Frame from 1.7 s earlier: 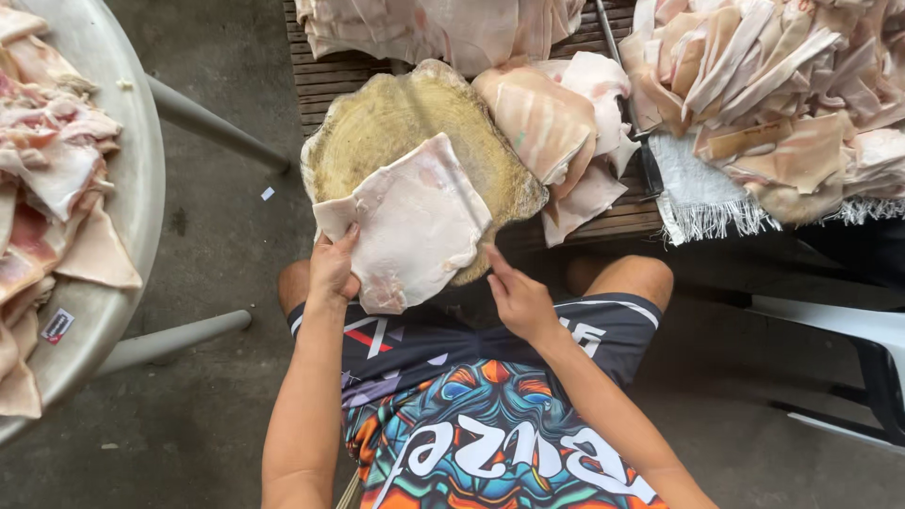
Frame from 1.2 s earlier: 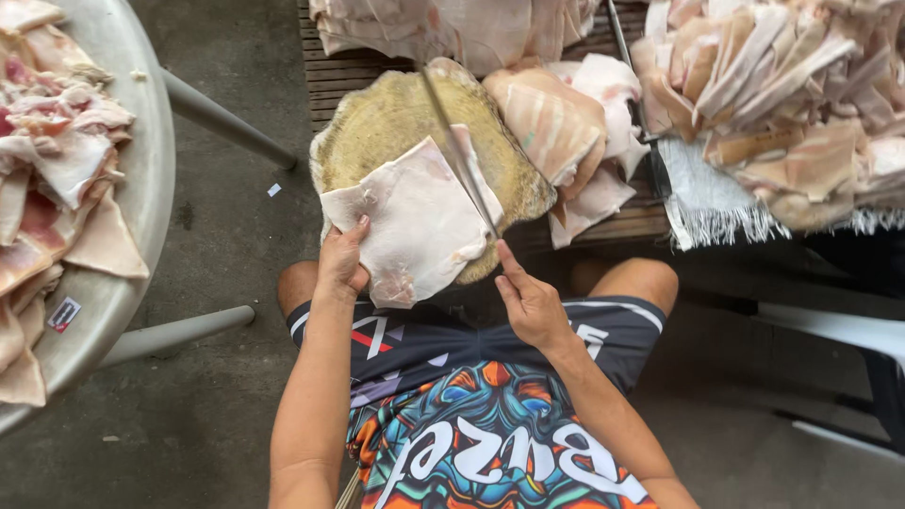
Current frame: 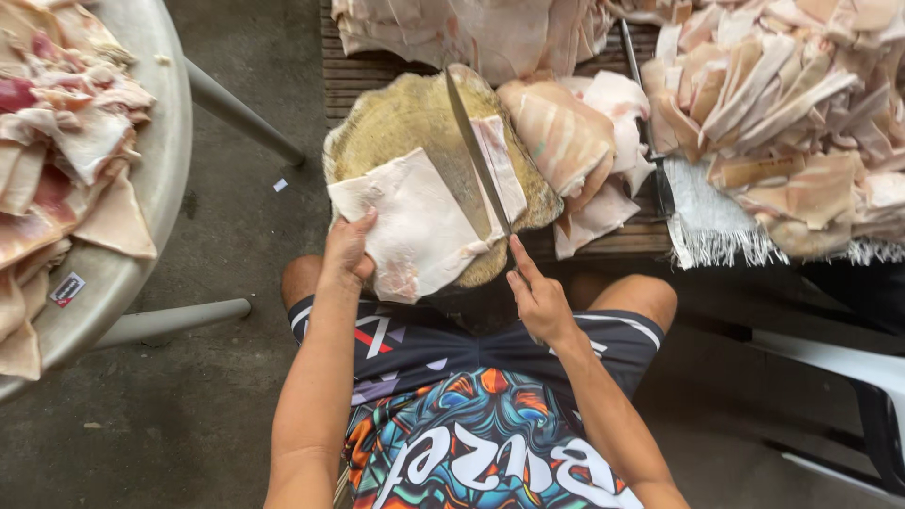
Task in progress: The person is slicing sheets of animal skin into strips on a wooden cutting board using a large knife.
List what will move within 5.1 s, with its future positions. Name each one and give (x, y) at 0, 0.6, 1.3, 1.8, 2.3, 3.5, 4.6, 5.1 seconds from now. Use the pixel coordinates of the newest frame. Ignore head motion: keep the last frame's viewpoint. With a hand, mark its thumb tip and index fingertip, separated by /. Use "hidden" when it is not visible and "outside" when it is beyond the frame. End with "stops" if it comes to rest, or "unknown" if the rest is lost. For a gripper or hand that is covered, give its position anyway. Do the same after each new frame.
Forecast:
large knife: (479, 160) (475, 128) (444, 186) (476, 162) (456, 166) (442, 157) (461, 159) (459, 146)
pale square skin sheet: (407, 226) (410, 214) (329, 180) (432, 228) (419, 221) stops
left hand: (374, 207)/(372, 192) (377, 206)/(378, 191) (316, 179)/(320, 162) (394, 254)/(365, 233) (383, 231)/(368, 218) (348, 216)/(366, 218) (373, 215)/(382, 210) (381, 212)/(385, 205)
right hand: (509, 276)/(514, 236) (522, 310)/(528, 269) (494, 289)/(493, 253) (522, 284)/(524, 245) (510, 279)/(508, 238) (503, 304)/(505, 272) (501, 320)/(505, 290) (498, 276)/(499, 237)

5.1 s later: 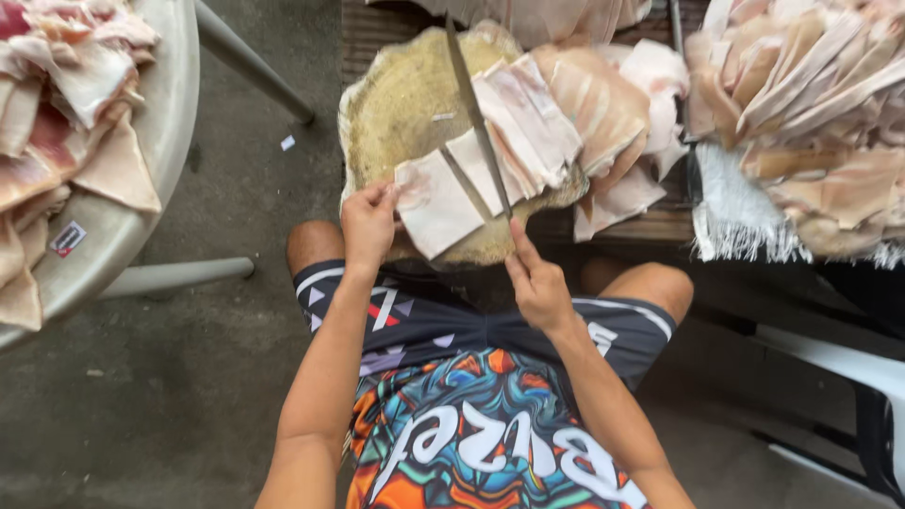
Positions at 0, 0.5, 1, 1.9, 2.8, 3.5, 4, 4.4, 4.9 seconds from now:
large knife: (479, 127) (426, 156) (441, 192) (437, 187) (622, 138) (607, 134) (588, 145) (581, 149) (565, 158)
pale square skin sheet: (436, 204) (424, 205) (432, 219) (418, 209) hidden hidden hidden hidden hidden
bunch of pale skin strips: (522, 130) (522, 130) (522, 130) (522, 130) (587, 121) (561, 169) (555, 179) (576, 181) (610, 107)
left hand: (391, 191)/(395, 183) (387, 190)/(386, 185) (386, 194)/(390, 192) (382, 183)/(387, 184) (519, 178)/(571, 112) (454, 232)/(516, 179) (454, 221)/(529, 168) (478, 195)/(525, 162) (492, 175)/(496, 153)
right hand: (508, 267)/(513, 227) (489, 294)/(491, 254) (485, 291)/(483, 254) (488, 289)/(488, 251) (588, 271)/(620, 237) (580, 268)/(607, 231) (569, 272)/(592, 235) (569, 273)/(588, 235) (571, 271)/(581, 235)

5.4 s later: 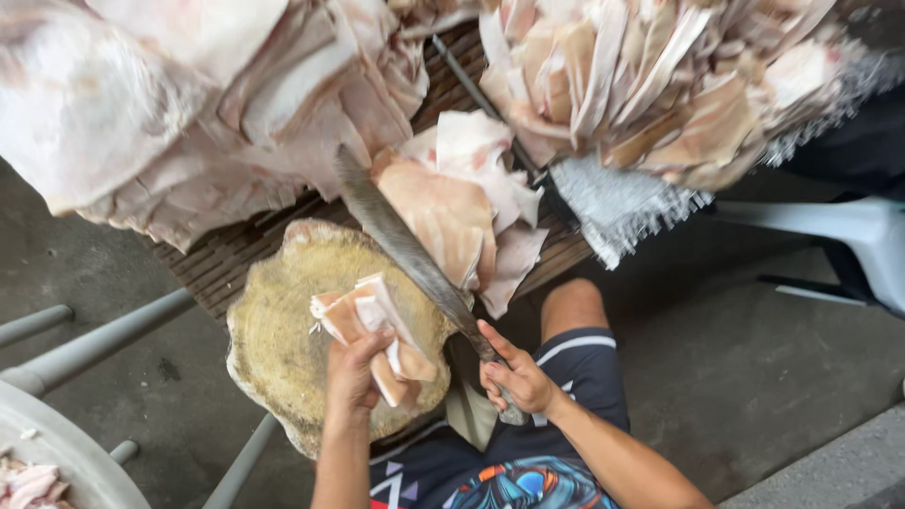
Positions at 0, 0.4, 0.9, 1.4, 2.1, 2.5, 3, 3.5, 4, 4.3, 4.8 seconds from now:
large knife: (414, 259) (584, 127) (693, 31) (454, 153) (426, 269) (385, 402) (416, 345) (424, 335) (428, 337) (422, 342) (380, 398)
bunch of pale skin strips: (373, 335) (503, 130) hidden hidden hidden hidden hidden hidden hidden hidden hidden
tan and white skin sheet: (443, 216) (443, 216) (443, 216) (417, 231) (216, 435) outside (396, 480) (386, 432) (365, 461) (374, 388) (361, 405)
curled tan skin piece: hidden hidden hidden hidden (321, 385) (344, 427) (406, 296) (394, 238) stops
left hand: (388, 334)/(377, 309) (532, 136)/(529, 133) (568, 78)/(568, 65) (408, 232)/(367, 221) (227, 463)/(228, 425) outside (352, 506)/(361, 500) (339, 444)/(353, 418) outside/(326, 463) (320, 398)/(312, 379) (315, 419)/(303, 396)
right hand: (491, 369)/(482, 323) (592, 298)/(616, 246) (660, 183)/(691, 136) (500, 286)/(507, 239) (496, 396)/(496, 348) (501, 460)/(476, 428) (503, 417)/(487, 377) (489, 406)/(481, 360) (494, 406)/(484, 358) (494, 417)/(483, 372) (471, 456)/(451, 429)

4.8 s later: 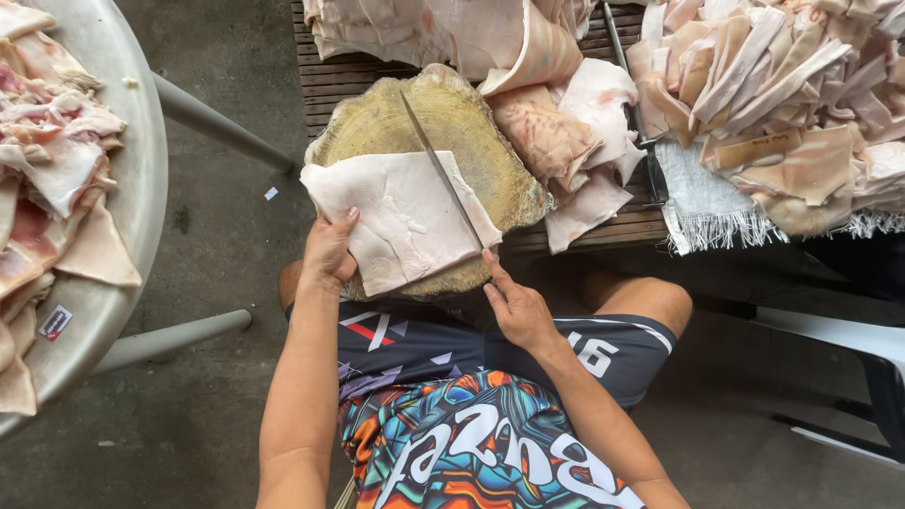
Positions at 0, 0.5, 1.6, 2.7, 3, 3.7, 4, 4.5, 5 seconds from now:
large knife: (447, 180) (453, 161) (577, 159) (416, 171) (528, 147) (464, 200) (462, 170) (417, 177) (462, 154)
tan and white skin sheet: (403, 218) (398, 218) (392, 217) (389, 222) (394, 223) (334, 191) (383, 223) (401, 234) (406, 235)
bunch of tan and white skin strips: hidden hidden (457, 181) (457, 181) (457, 181) (461, 189) (488, 154) (463, 149) (463, 149)
left hand: (358, 208)/(356, 189) (350, 211)/(345, 188) (357, 215)/(351, 190) (360, 208)/(351, 188) (362, 208)/(354, 186) (323, 213)/(318, 185) (329, 247)/(325, 216) (363, 247)/(334, 222) (365, 254)/(357, 245)
right hand: (486, 285)/(487, 243) (494, 297)/(498, 264) (520, 328)/(542, 303) (475, 305)/(473, 260) (499, 324)/(500, 298) (495, 293)/(492, 259) (512, 261)/(510, 225) (475, 304)/(473, 266) (507, 322)/(520, 286)

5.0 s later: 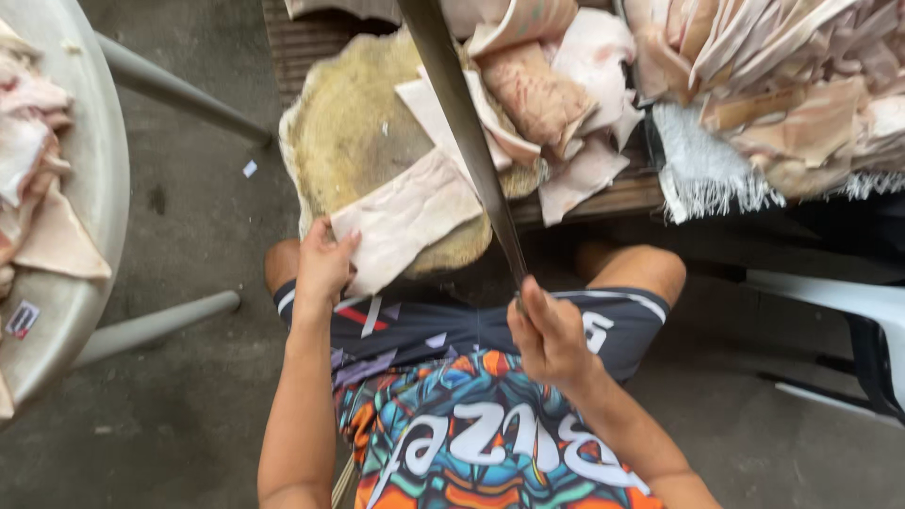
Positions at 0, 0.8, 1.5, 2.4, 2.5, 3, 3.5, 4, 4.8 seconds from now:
large knife: (467, 134) (414, 167) (430, 183) (440, 173) (439, 157) (398, 153) (409, 174) (405, 151) (423, 132)
tan and white skin sheet: (404, 219) (405, 230) (407, 226) (400, 219) (398, 211) (391, 210) (374, 207) (391, 193) (407, 206)
bunch of tan and white skin strips: (474, 120) (474, 120) (474, 120) (471, 142) (476, 131) (462, 135) stops
left hand: (360, 237)/(351, 228) (367, 234)/(364, 228) (366, 227)/(366, 219) (371, 214)/(370, 204) (370, 212)/(367, 205) (372, 223)/(373, 223) (373, 229)/(376, 224) (365, 202)/(358, 192) (374, 206)/(377, 192)
right hand: (509, 311)/(525, 276) (480, 296)/(478, 258) (481, 294)/(479, 254) (489, 280)/(487, 242) (490, 274)/(489, 234) (487, 324)/(489, 279) (480, 300)/(474, 263) (488, 304)/(484, 260) (494, 310)/(498, 267)

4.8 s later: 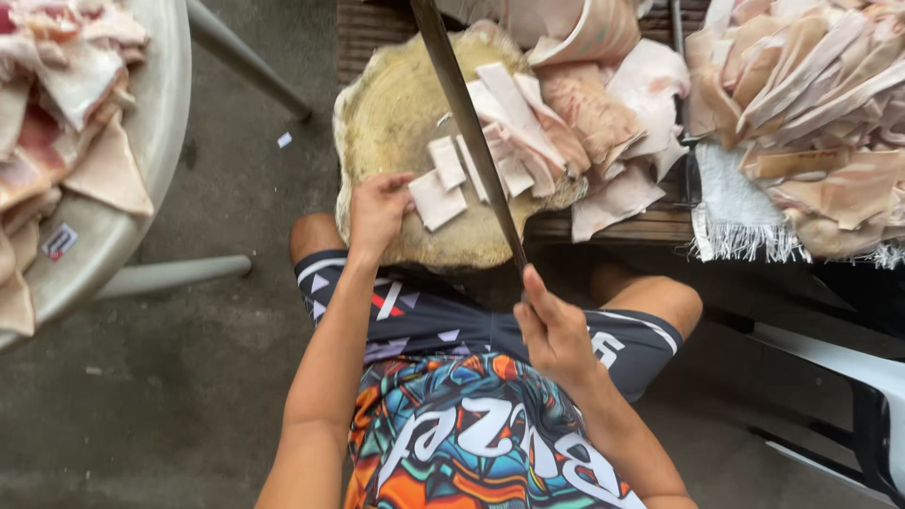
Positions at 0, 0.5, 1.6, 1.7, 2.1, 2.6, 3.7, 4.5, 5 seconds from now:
large knife: (468, 127) (436, 177) (610, 137) (602, 130) (589, 139) (597, 133) (800, 65) (556, 71) (525, 75)
bunch of tan and white skin strips: (513, 134) (513, 134) (530, 146) (527, 150) (532, 141) (543, 113) outside hidden hidden
pair of short skin strips: hidden hidden hidden hidden hidden hidden (560, 29) (488, 104) (508, 101)
left hand: (405, 196)/(409, 183) (415, 187)/(412, 171) (444, 233)/(543, 182) (449, 226)/(539, 183) (484, 200)/(526, 171) (502, 196)/(533, 153) (795, 7)/(777, 20) (434, 165)/(456, 135) (459, 162)/(459, 148)
right hand: (516, 310)/(526, 268) (489, 293)/(490, 252) (577, 266)/(606, 229) (574, 267)/(601, 231) (570, 272)/(596, 236) (579, 256)/(600, 222) (746, 191)/(816, 148) (591, 193)/(603, 148) (574, 191)/(583, 142)

